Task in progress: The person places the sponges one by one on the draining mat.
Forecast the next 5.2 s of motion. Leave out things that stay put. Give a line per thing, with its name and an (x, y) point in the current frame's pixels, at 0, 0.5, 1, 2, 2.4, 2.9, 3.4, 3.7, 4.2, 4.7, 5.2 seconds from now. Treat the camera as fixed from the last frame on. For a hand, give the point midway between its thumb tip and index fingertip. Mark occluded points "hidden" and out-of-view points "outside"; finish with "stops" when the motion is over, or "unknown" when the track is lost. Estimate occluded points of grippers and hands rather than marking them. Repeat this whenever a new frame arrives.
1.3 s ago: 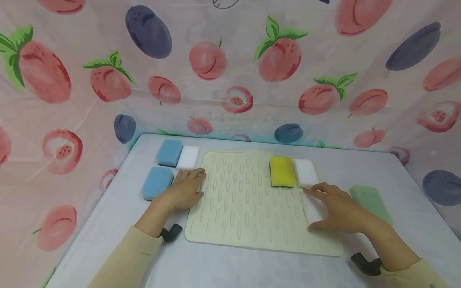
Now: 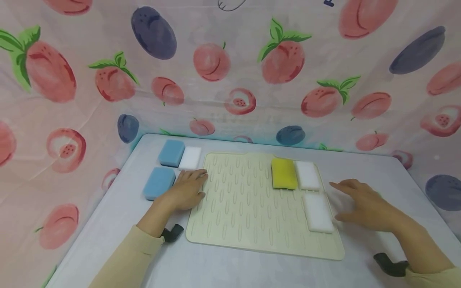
green sponge: (370, 206) (370, 206) (370, 206) (369, 209) (369, 208) (369, 208) (366, 208) (363, 208) (357, 206) (351, 205) (345, 205)
right hand: (332, 201) (342, 201) (352, 204) (360, 206) (358, 205) (357, 206) (354, 205) (351, 205) (346, 205) (338, 204) (332, 203)

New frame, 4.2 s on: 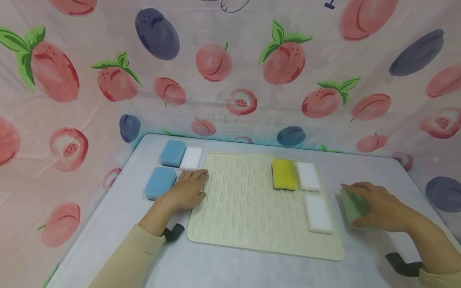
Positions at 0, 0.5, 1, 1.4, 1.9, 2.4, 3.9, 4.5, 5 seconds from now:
green sponge: (358, 206) (352, 205) (346, 205) (341, 205) (335, 205) (327, 206) (303, 206) (296, 205) (291, 207)
right hand: (346, 205) (339, 204) (333, 204) (328, 204) (321, 204) (313, 204) (291, 203) (284, 202) (279, 202)

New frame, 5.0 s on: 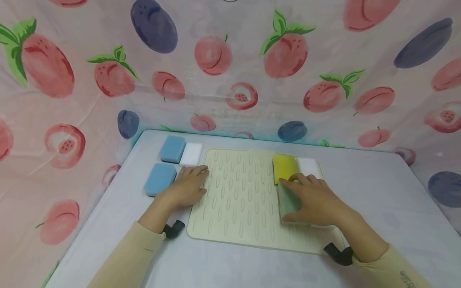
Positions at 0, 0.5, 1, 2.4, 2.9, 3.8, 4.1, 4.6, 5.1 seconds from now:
right hand: (281, 199) (279, 200) (278, 202) (279, 194) (284, 179) (304, 167) (311, 165) (319, 164) (322, 167)

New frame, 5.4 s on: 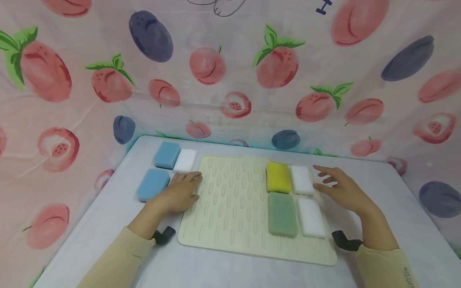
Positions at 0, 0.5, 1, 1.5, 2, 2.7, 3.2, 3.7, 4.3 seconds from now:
right hand: (314, 176) (316, 179) (316, 186) (314, 189) stops

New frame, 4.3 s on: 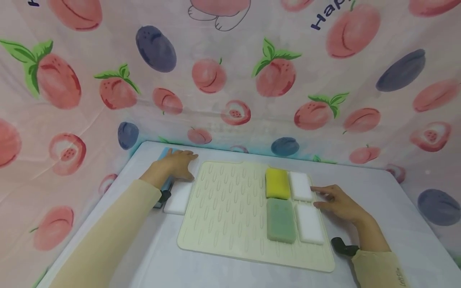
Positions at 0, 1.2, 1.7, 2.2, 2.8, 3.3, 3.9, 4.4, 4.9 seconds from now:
white sponge: (188, 163) (191, 164) (192, 165) (195, 165) (200, 168) (204, 170) (208, 171) (211, 172) (212, 172)
left hand: (197, 166) (199, 166) (202, 166) (205, 167) (209, 169) (213, 171) (217, 172) (220, 173) (222, 175)

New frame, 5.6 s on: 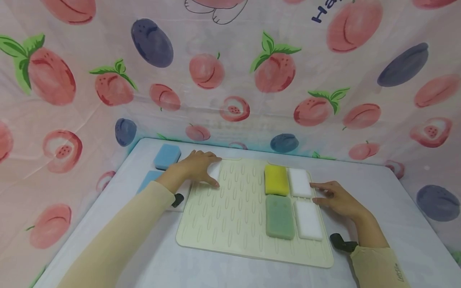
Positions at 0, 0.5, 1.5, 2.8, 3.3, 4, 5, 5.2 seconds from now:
left hand: (222, 172) (221, 172) (204, 176) (187, 193) (187, 195) (187, 193) (190, 192) (191, 191)

